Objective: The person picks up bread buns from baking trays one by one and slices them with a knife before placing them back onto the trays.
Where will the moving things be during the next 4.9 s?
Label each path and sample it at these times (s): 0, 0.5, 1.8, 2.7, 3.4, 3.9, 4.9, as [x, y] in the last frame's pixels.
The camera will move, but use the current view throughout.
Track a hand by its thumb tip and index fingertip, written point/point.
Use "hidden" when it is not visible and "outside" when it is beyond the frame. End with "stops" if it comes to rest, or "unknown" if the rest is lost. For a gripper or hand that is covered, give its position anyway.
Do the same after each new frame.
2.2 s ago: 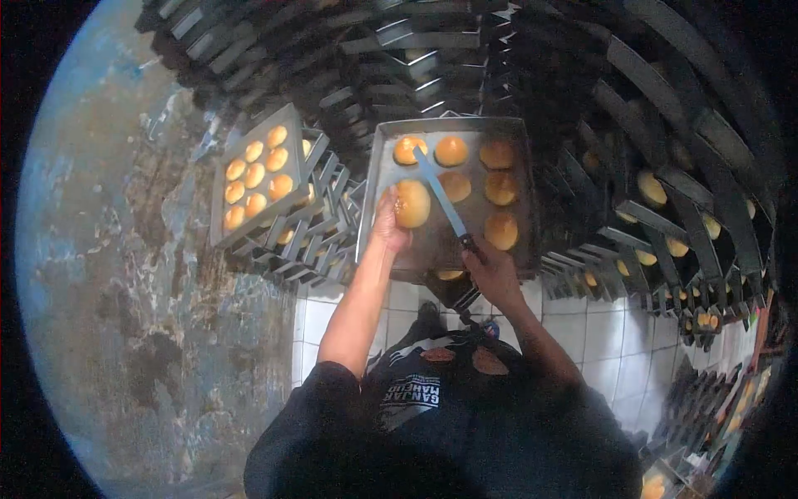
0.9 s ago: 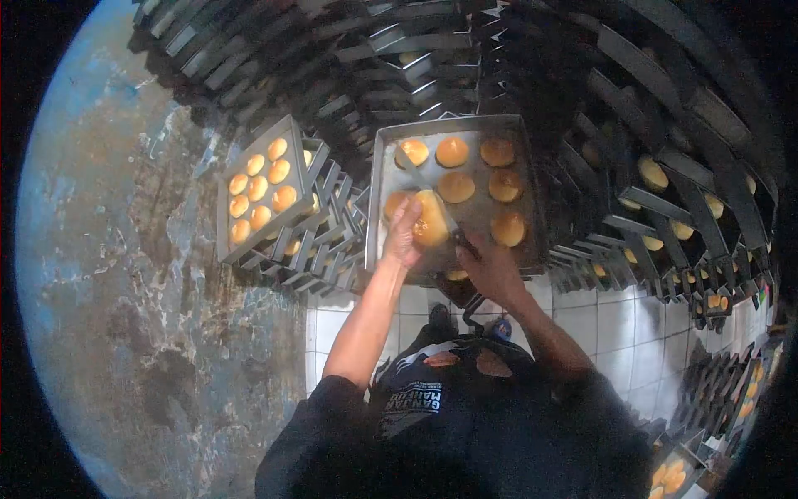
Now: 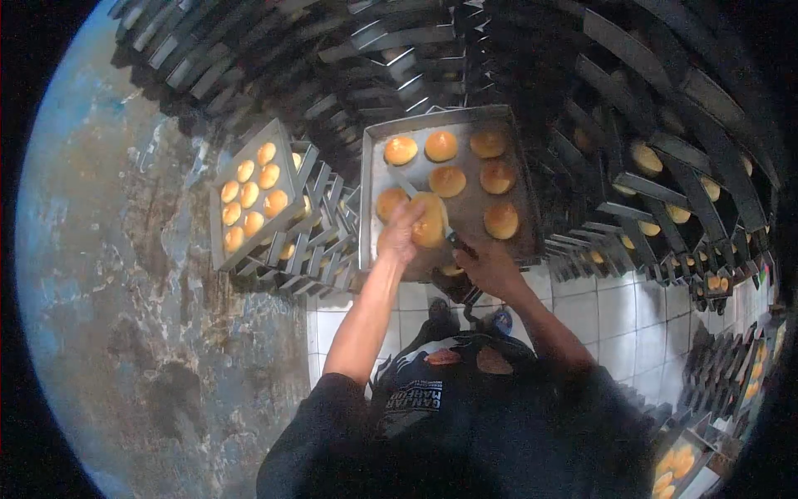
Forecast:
long knife with black handle: [444, 226] [442, 231] [557, 282] [435, 208] [415, 203] [420, 207] [419, 187]
golden bread bun: [426, 220] [424, 214] [442, 236] stops
golden bread bun: [501, 220] [501, 220] [504, 217] [392, 199] [390, 201] [396, 206] [414, 202]
left hand: [421, 203]/[422, 195] [417, 192]/[421, 188] [500, 205]/[484, 195] [366, 175]/[386, 177] [369, 177]/[386, 182] [385, 178]/[390, 182] [385, 182]/[409, 179]
right hand: [463, 256]/[460, 238] [463, 265]/[460, 244] [562, 314]/[559, 303] [464, 258]/[463, 234] [442, 249]/[442, 226] [448, 251]/[449, 230] [448, 237]/[447, 219]

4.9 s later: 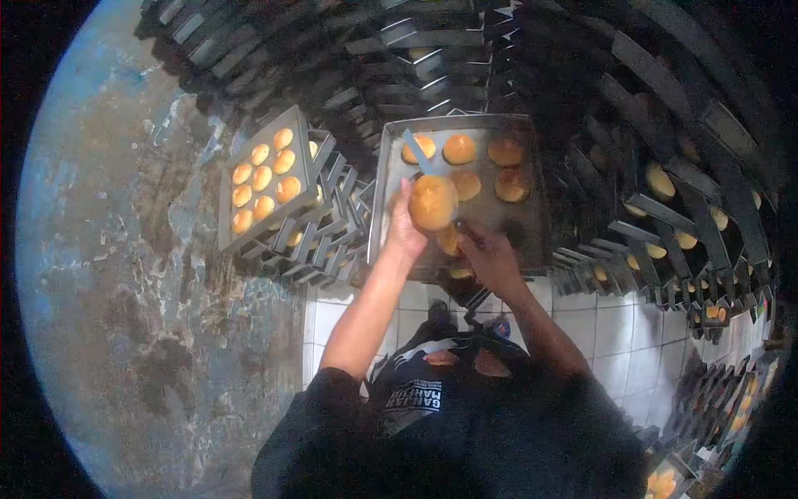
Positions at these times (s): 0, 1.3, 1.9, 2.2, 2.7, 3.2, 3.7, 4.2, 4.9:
long knife with black handle: [439, 187] [510, 268] [554, 262] [558, 237] [450, 194] [432, 191] [443, 186] [455, 210] [462, 226]
golden bread bun: [433, 202] [488, 203] [514, 232] stops
golden bread bun: [512, 185] [512, 185] [513, 188] [518, 196] [409, 179] [405, 187] [424, 190] [430, 197] [451, 211]
left hand: [405, 179]/[429, 178] [471, 182]/[473, 181] [515, 173]/[504, 169] [522, 187]/[507, 174] [386, 156]/[406, 158] [389, 163]/[396, 164] [413, 165]/[416, 167] [425, 170]/[426, 165] [453, 188]/[447, 187]
right hand: [463, 240]/[463, 222] [531, 326]/[528, 314] [564, 331]/[560, 322] [565, 296]/[561, 287] [474, 243]/[474, 221] [454, 238]/[457, 215] [468, 235]/[468, 211] [483, 255]/[482, 231] [481, 260]/[480, 241]

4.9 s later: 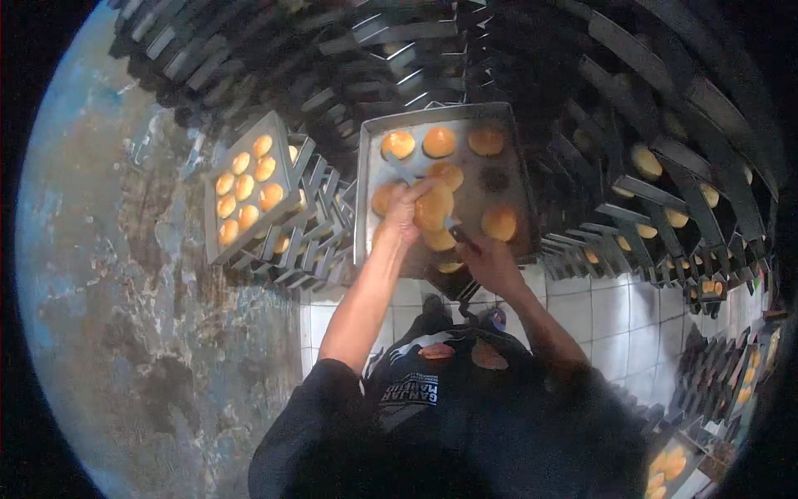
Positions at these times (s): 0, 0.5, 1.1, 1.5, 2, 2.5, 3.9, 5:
long knife with black handle: [445, 221] [451, 227] [526, 272] [526, 265] [507, 207] [428, 203] [442, 207] [444, 204]
golden bread bun: [433, 206] [434, 194] [488, 177] stops
golden bread bun: [446, 175] [446, 175] [446, 175] [446, 175] [449, 177] [387, 179] [413, 194] [437, 194]
left hand: [432, 182]/[427, 182] [425, 170]/[431, 168] [472, 150]/[478, 154] [431, 158]/[413, 155] [447, 171]/[435, 164] [359, 159]/[383, 160] [405, 168]/[408, 166] [419, 169]/[435, 176]
right hand: [467, 253]/[464, 234] [474, 264]/[472, 245] [540, 323]/[536, 315] [539, 311]/[536, 306] [520, 270]/[516, 268] [461, 255]/[459, 230] [473, 251]/[469, 233] [470, 244]/[468, 224]

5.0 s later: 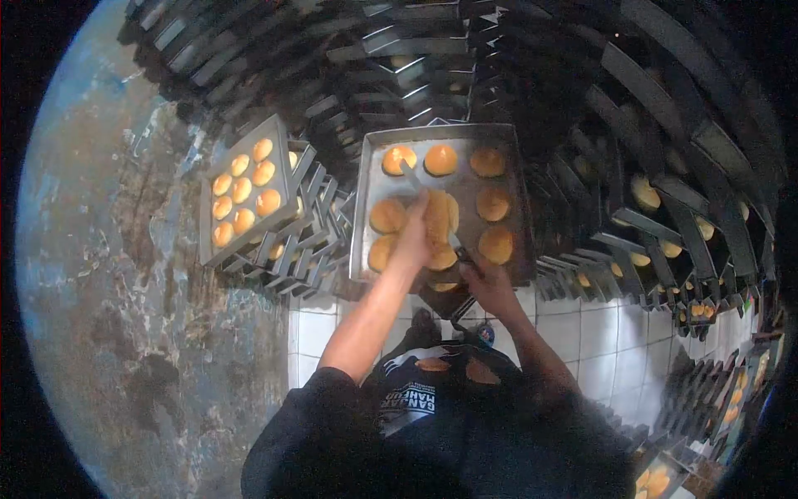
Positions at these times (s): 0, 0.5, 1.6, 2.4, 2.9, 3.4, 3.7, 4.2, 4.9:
long knife with black handle: [445, 227] [446, 222] [492, 242] [418, 219] [428, 220] [435, 213] [438, 239] [432, 239] [415, 222]
golden bread bun: hidden hidden [409, 164] [371, 184] [389, 185] [419, 208] [407, 210] [420, 217] [399, 185]
left hand: [422, 190]/[437, 197] [420, 184]/[439, 188] [416, 165]/[396, 154] [342, 166]/[364, 167] [362, 166]/[379, 165] [405, 184]/[411, 186] [399, 188]/[401, 189] [406, 190]/[412, 194] [376, 154]/[389, 163]
right hand: [468, 268]/[468, 247] [459, 265]/[458, 247] [502, 284]/[500, 284] [449, 277]/[447, 252] [455, 274]/[454, 249] [457, 260]/[456, 239] [459, 282]/[459, 263] [450, 270]/[447, 252] [437, 264]/[439, 252]

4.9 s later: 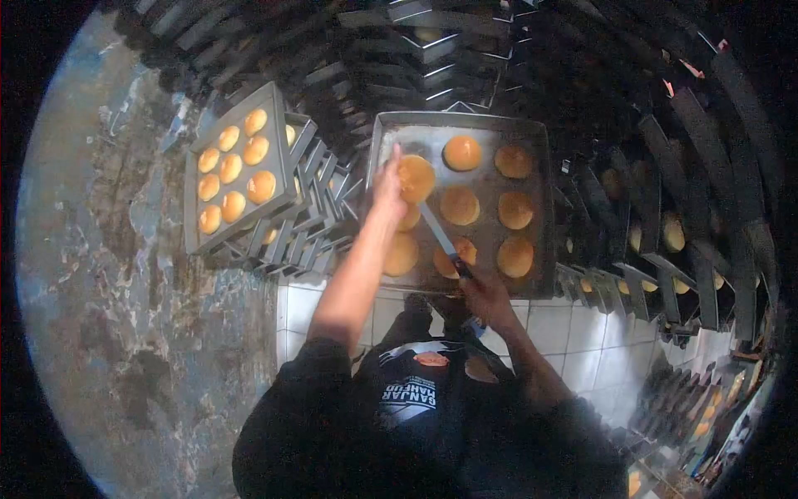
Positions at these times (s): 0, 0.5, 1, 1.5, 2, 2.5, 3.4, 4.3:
long knife with black handle: [439, 233] [492, 251] [514, 212] [489, 232] [498, 236] [499, 236] [496, 254] [519, 283]
golden bread bun: [414, 177] [407, 160] stops
golden bread bun: [463, 152] [464, 152] [471, 163] [444, 182] [452, 190] [474, 223] [490, 241] [450, 156]
left hand: [397, 147]/[408, 155] [464, 136]/[448, 130] [455, 142]/[463, 144] [416, 152]/[441, 152] [431, 159]/[447, 155] [474, 194]/[472, 187] [485, 212]/[482, 208] [441, 128]/[442, 135]
right hand: [461, 285]/[462, 268] [507, 317]/[504, 304] [519, 276]/[516, 265] [506, 297]/[507, 274] [517, 298]/[517, 275] [515, 298]/[517, 272] [518, 302]/[512, 281] [536, 333]/[529, 326]

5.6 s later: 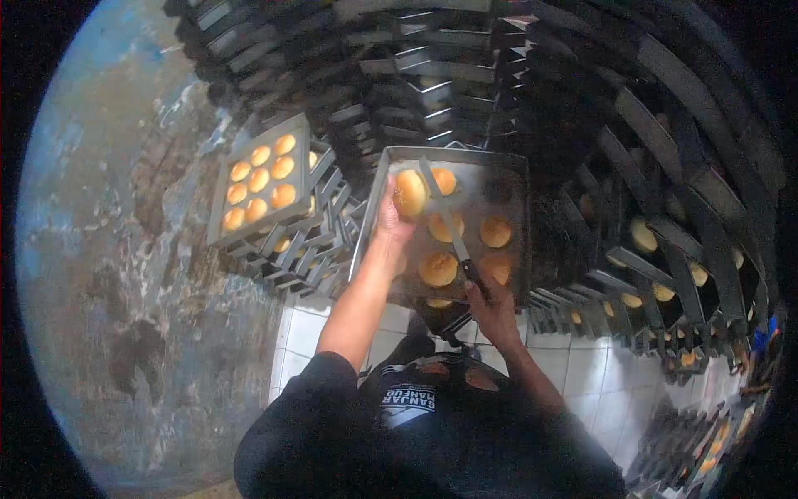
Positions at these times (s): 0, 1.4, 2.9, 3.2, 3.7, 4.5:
golden bread bun: [409, 193] [410, 192] [429, 209] [426, 213] [439, 225] [444, 226]
left hand: [388, 176]/[408, 178] [391, 174]/[406, 173] [418, 189]/[427, 182] [416, 197]/[427, 188] [435, 205]/[440, 195] [437, 203]/[440, 198]

